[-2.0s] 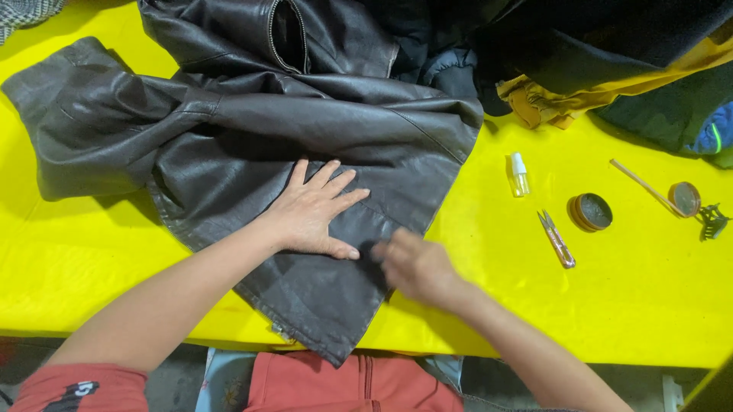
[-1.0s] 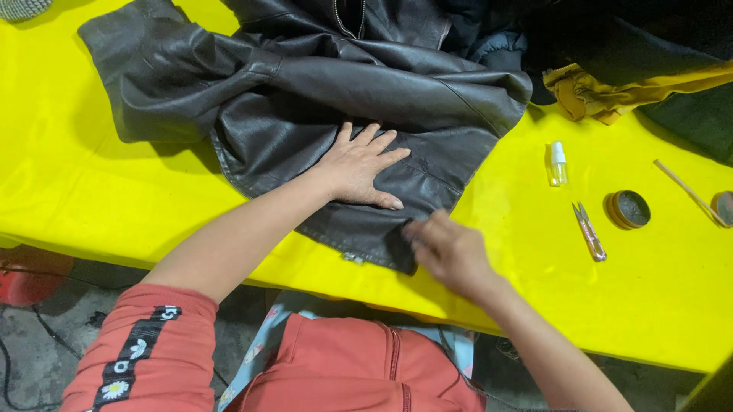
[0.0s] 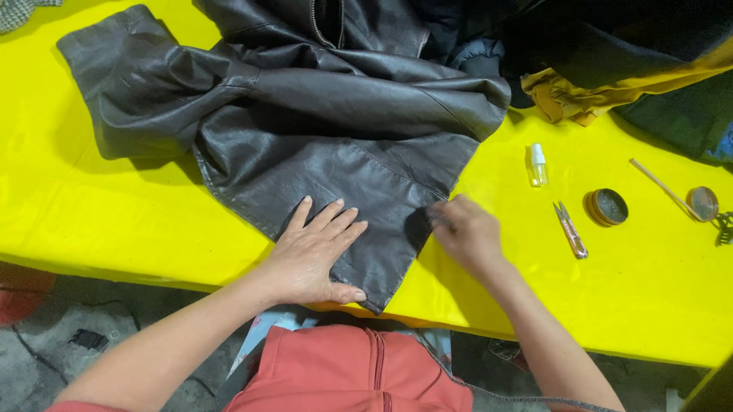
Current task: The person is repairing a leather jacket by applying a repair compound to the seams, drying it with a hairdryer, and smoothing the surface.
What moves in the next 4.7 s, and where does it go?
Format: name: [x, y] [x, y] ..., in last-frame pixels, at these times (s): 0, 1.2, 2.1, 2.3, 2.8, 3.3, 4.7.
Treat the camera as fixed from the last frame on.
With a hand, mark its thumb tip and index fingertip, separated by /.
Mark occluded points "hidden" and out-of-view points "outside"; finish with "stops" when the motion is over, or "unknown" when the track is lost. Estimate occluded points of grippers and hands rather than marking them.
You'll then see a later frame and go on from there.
small dark wiping cloth: [434, 213] [385, 218] [415, 166] [356, 256] [367, 286] [380, 258] [385, 220]
right hand: [429, 230]/[429, 223] [395, 221]/[397, 216] [408, 184]/[410, 173] [367, 258]/[363, 252] [385, 291]/[374, 282] [389, 265]/[386, 259] [392, 224]/[393, 221]

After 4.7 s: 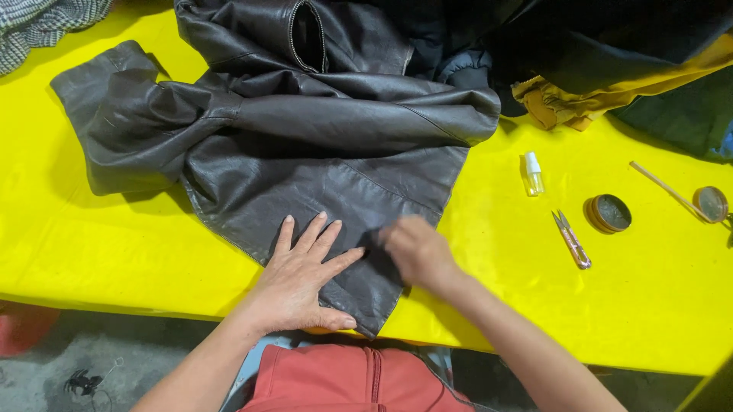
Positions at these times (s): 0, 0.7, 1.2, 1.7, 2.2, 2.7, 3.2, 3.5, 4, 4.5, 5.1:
small dark wiping cloth: [380, 237] [423, 215] [399, 266] [390, 254] [397, 216] [421, 188] [428, 182] [398, 203] [405, 239] [399, 233] [405, 220]
left hand: [359, 331]/[356, 258] [360, 325]/[356, 254] [358, 320]/[365, 245] [359, 322]/[364, 246] [356, 323]/[364, 251] [352, 327]/[364, 259] [352, 318]/[363, 262] [349, 328]/[363, 259] [352, 319]/[356, 263] [345, 302]/[356, 250] [341, 292]/[359, 238]
right hand: [388, 240]/[388, 237] [428, 225]/[424, 222] [415, 271]/[404, 272] [404, 252]/[397, 253] [409, 215]/[405, 213] [428, 192]/[427, 186] [433, 183]/[433, 183] [414, 199]/[415, 206] [407, 250]/[406, 243] [403, 241]/[403, 226] [402, 230]/[401, 217]

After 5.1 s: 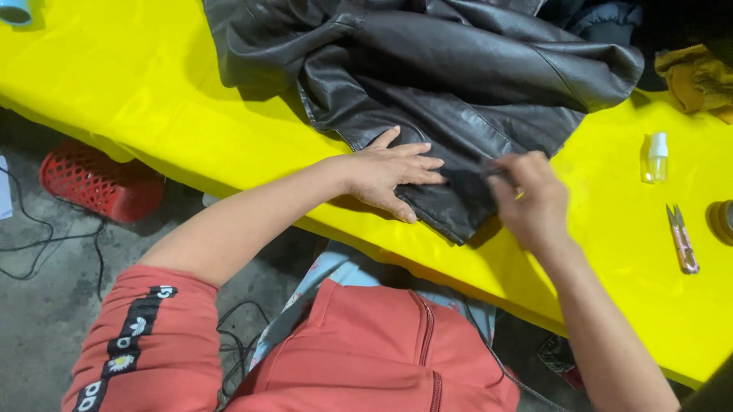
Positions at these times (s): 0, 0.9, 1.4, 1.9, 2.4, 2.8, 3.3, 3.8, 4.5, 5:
small dark wiping cloth: [495, 172] [483, 175] [481, 175] [481, 177] [481, 178] [472, 182] [473, 181] [474, 181] [463, 192] [464, 202]
left hand: [413, 225]/[441, 180] [419, 229]/[439, 180] [419, 230]/[438, 180] [419, 231]/[439, 181] [414, 230]/[437, 178] [405, 225]/[414, 190] [406, 221]/[418, 189] [408, 220]/[418, 188] [421, 216]/[432, 193] [427, 203]/[429, 192]
right hand: [488, 182]/[491, 167] [478, 183]/[480, 169] [476, 184]/[477, 170] [477, 185]/[477, 171] [473, 187]/[475, 174] [471, 190]/[471, 177] [470, 188]/[472, 174] [470, 188]/[472, 175] [465, 199]/[465, 186] [470, 207]/[469, 196]

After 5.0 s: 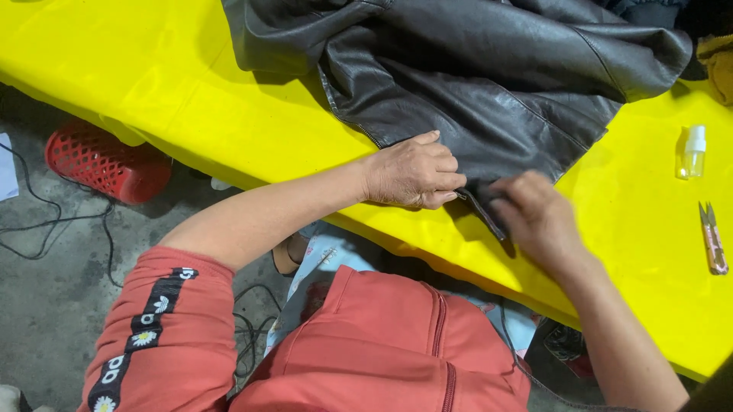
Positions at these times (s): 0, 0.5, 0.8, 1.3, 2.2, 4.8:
dark brown leather jacket: [447, 53] [447, 50] [440, 61] [434, 65] [432, 74] [421, 78]
small dark wiping cloth: [490, 195] [511, 181] [581, 161] [542, 149] [472, 159] [496, 165]
left hand: [452, 195]/[455, 183] [441, 205]/[449, 203] [418, 256]/[433, 235] [488, 252]/[487, 250] [408, 183]/[391, 144] unknown
right hand: [496, 200]/[496, 188] [517, 194]/[519, 176] [565, 175]/[572, 158] [542, 160]/[550, 143] [481, 170]/[483, 162] [505, 174]/[510, 174]

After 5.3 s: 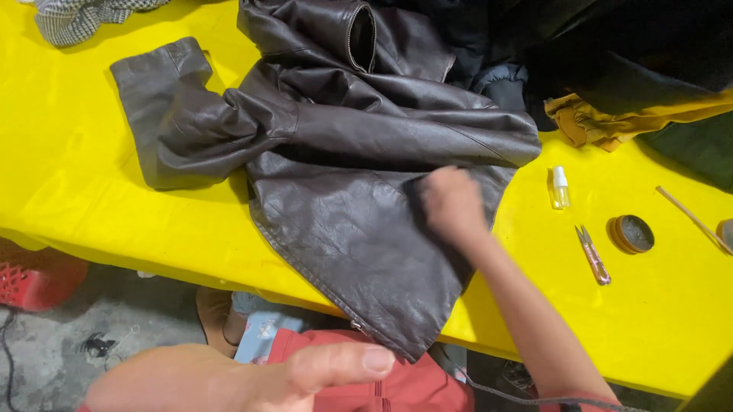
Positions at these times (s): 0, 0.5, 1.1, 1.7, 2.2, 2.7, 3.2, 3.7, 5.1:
small dark wiping cloth: [421, 187] [471, 186] [513, 157] [508, 157] [506, 167] [427, 283] [462, 227] [500, 187] [414, 222]
right hand: [429, 199]/[433, 195] [470, 197]/[473, 190] [515, 159]/[516, 158] [510, 159]/[512, 154] [507, 173]/[511, 169] [443, 291]/[445, 292] [473, 232]/[481, 242] [501, 195]/[504, 194] [424, 225]/[426, 222]

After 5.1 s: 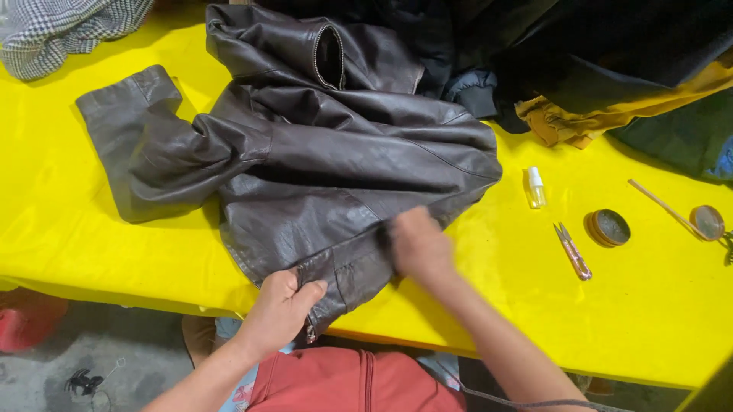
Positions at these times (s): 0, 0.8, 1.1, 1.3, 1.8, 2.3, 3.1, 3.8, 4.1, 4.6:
small dark wiping cloth: [392, 229] [479, 188] [487, 183] [445, 195] [426, 228] [563, 189] hidden hidden [558, 201] hidden
small clear spray bottle: [536, 188] [536, 188] [536, 188] [536, 188] [536, 188] [536, 188] [536, 187] [543, 199] [491, 234] [529, 217]
left hand: [323, 284]/[289, 303] [315, 290]/[292, 299] [320, 282]/[292, 298] [327, 272]/[295, 295] [350, 300]/[364, 289] [367, 383]/[418, 357] [412, 269]/[429, 226] [404, 268]/[414, 200] stops
right hand: [402, 231]/[404, 228] [475, 191]/[479, 193] [492, 185]/[493, 187] [444, 205]/[446, 199] [434, 227]/[439, 223] [559, 188]/[568, 191] [529, 189]/[541, 179] [520, 213]/[570, 155] [482, 262]/[483, 210] [506, 246]/[511, 200]

